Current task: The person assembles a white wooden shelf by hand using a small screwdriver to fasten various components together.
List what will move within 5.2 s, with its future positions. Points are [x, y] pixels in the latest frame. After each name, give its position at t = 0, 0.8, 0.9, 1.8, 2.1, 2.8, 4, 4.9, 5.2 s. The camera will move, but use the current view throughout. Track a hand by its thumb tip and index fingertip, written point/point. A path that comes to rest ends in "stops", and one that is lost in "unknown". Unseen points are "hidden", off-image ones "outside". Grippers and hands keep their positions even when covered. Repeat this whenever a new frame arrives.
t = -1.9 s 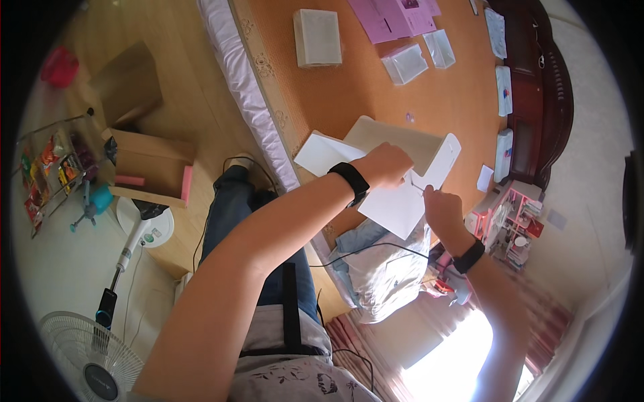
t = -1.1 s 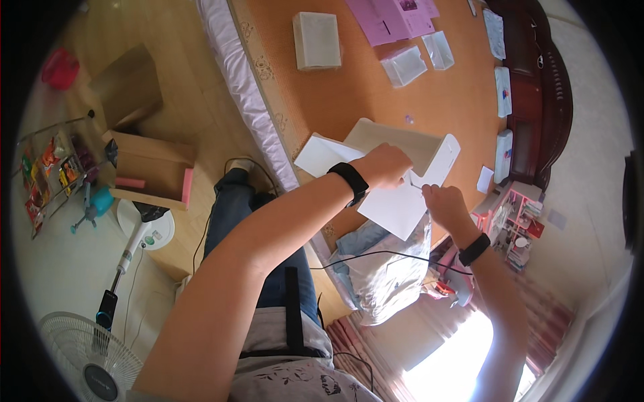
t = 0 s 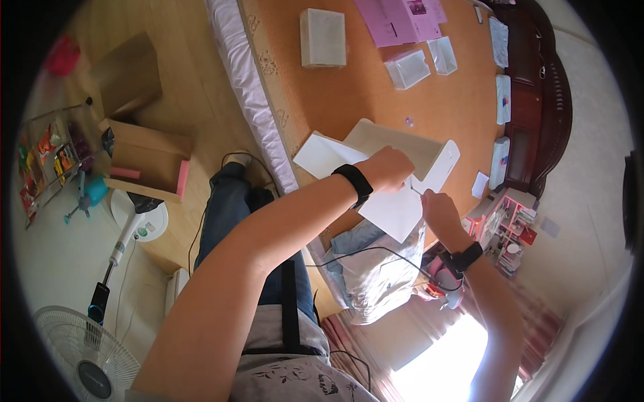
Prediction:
white wooden shelf: [393, 193] [394, 198] [393, 199] [391, 168] [386, 170] [392, 177] [388, 168] stops
small black screwdriver: [422, 195] [427, 199] [426, 198] [427, 215] [428, 223] [424, 219] [421, 209] stops
left hand: [398, 184]/[401, 175] [400, 185]/[400, 177] [399, 185]/[399, 178] [399, 193]/[407, 172] [395, 193]/[408, 179] [400, 197]/[411, 184] [398, 191]/[405, 181] stops
right hand: [423, 198]/[426, 199] [428, 205]/[434, 207] [427, 205]/[433, 208] [429, 219]/[433, 218] [427, 226]/[431, 228] [423, 223]/[428, 229] [421, 211]/[427, 217] [423, 216]/[427, 222] [423, 210]/[427, 216]

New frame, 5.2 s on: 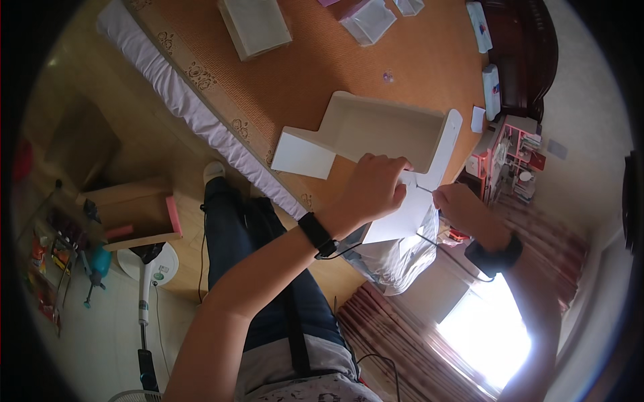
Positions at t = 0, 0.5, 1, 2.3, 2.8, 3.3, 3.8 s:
white wooden shelf: [380, 148] [386, 157] [387, 163] [394, 159] [392, 166] stops
small black screwdriver: [432, 192] [437, 215] [443, 221] [432, 300] [412, 293] [406, 293] [448, 285]
small metal screw: hidden hidden hidden hidden hidden [406, 251] [465, 264]
left hand: [401, 185]/[408, 169] [404, 201]/[415, 177] [412, 198]/[413, 181] [367, 169]/[391, 157] [415, 260]/[419, 256] [404, 253]/[405, 250] [462, 265]/[467, 262]
right hand: [433, 195]/[440, 200] [434, 223]/[441, 222] [439, 222]/[444, 226] [433, 300]/[430, 304] [412, 296]/[411, 292] [405, 294]/[407, 292] [447, 286]/[449, 285]

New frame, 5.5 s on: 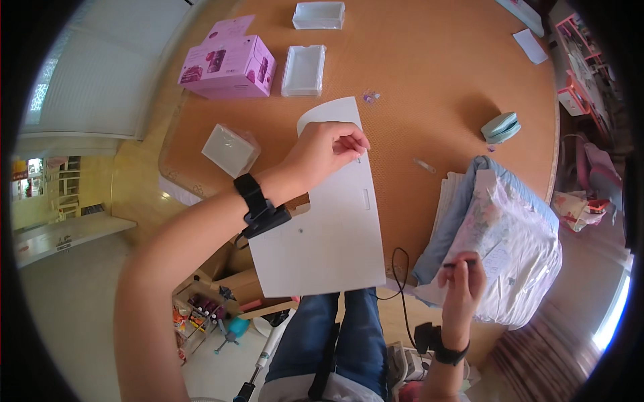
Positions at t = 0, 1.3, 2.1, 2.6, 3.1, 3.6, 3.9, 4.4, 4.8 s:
small black screwdriver: [453, 264] [389, 165] [383, 160] [382, 156] [384, 150] [380, 145] [374, 151] [376, 146] [371, 151]
left hand: [361, 155]/[365, 150] [357, 167]/[377, 140] [364, 164]/[373, 143] [363, 163]/[373, 141] [369, 164]/[365, 151] [368, 158]/[363, 147] [370, 159]/[365, 145] [375, 159]/[376, 141] [376, 159]/[376, 143]
right hand: [463, 259]/[455, 262] [390, 168]/[391, 160] [381, 160]/[383, 154] [375, 154]/[380, 150] [375, 151]/[383, 149] [387, 149]/[376, 138] [378, 150]/[372, 142] [378, 150]/[384, 137] [381, 151]/[385, 142]

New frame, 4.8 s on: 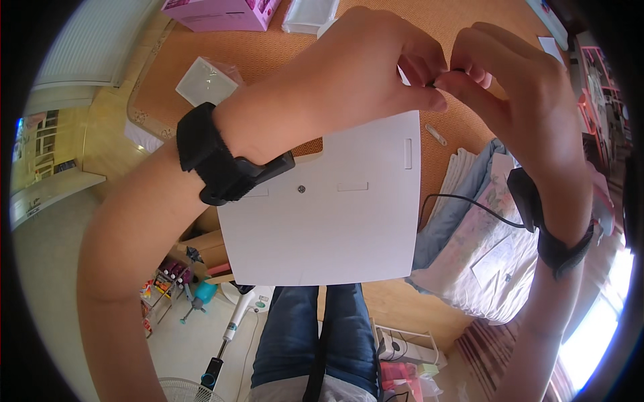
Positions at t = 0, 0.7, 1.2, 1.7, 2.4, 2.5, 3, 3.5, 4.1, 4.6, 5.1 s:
white wooden shelf: [342, 169] [342, 169] [342, 169] [342, 169] [342, 169] [342, 169] [342, 169] [342, 163] [349, 155] [341, 148] [332, 143]
small black screwdriver: [434, 82] [445, 83] [446, 78] [448, 80] [438, 84] [441, 85] [424, 92] [439, 93] [445, 116] [484, 151] [472, 117]
left hand: [437, 97]/[437, 76] [442, 89]/[437, 75] [439, 94]/[430, 78] [430, 89]/[433, 76] [432, 96]/[424, 84] [432, 97]/[423, 87] [423, 103]/[424, 89] [436, 106]/[438, 100] [317, 189]/[322, 170] [347, 209]/[345, 193] [339, 206]/[333, 195]
right hand: [452, 85]/[463, 73] [451, 85]/[461, 71] [456, 74]/[466, 68] [457, 84]/[470, 73] [458, 84]/[471, 73] [459, 88]/[472, 73] [448, 96]/[444, 92] [455, 103]/[460, 101] [458, 122]/[467, 123] [489, 160]/[492, 159] [481, 144]/[487, 143]

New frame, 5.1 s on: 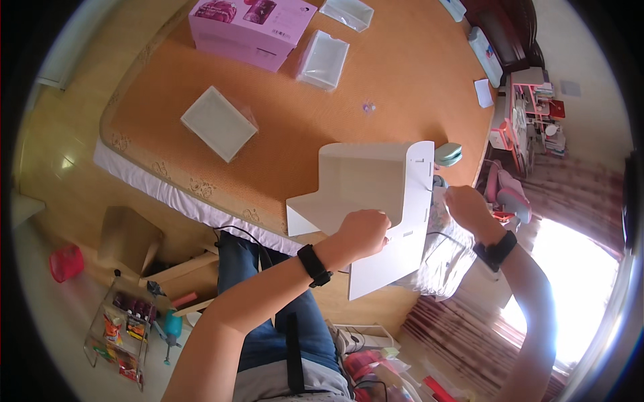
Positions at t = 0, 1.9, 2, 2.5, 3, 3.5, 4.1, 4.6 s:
white wooden shelf: [374, 203] [381, 221] stops
left hand: [387, 242]/[380, 236] [410, 192]/[426, 154] unknown
right hand: [449, 203]/[452, 202] [449, 196]/[451, 197] [449, 195]/[450, 197] [445, 184]/[447, 198] [449, 194]/[447, 185] [441, 195]/[448, 201] [446, 194]/[449, 194] [445, 194]/[449, 189]

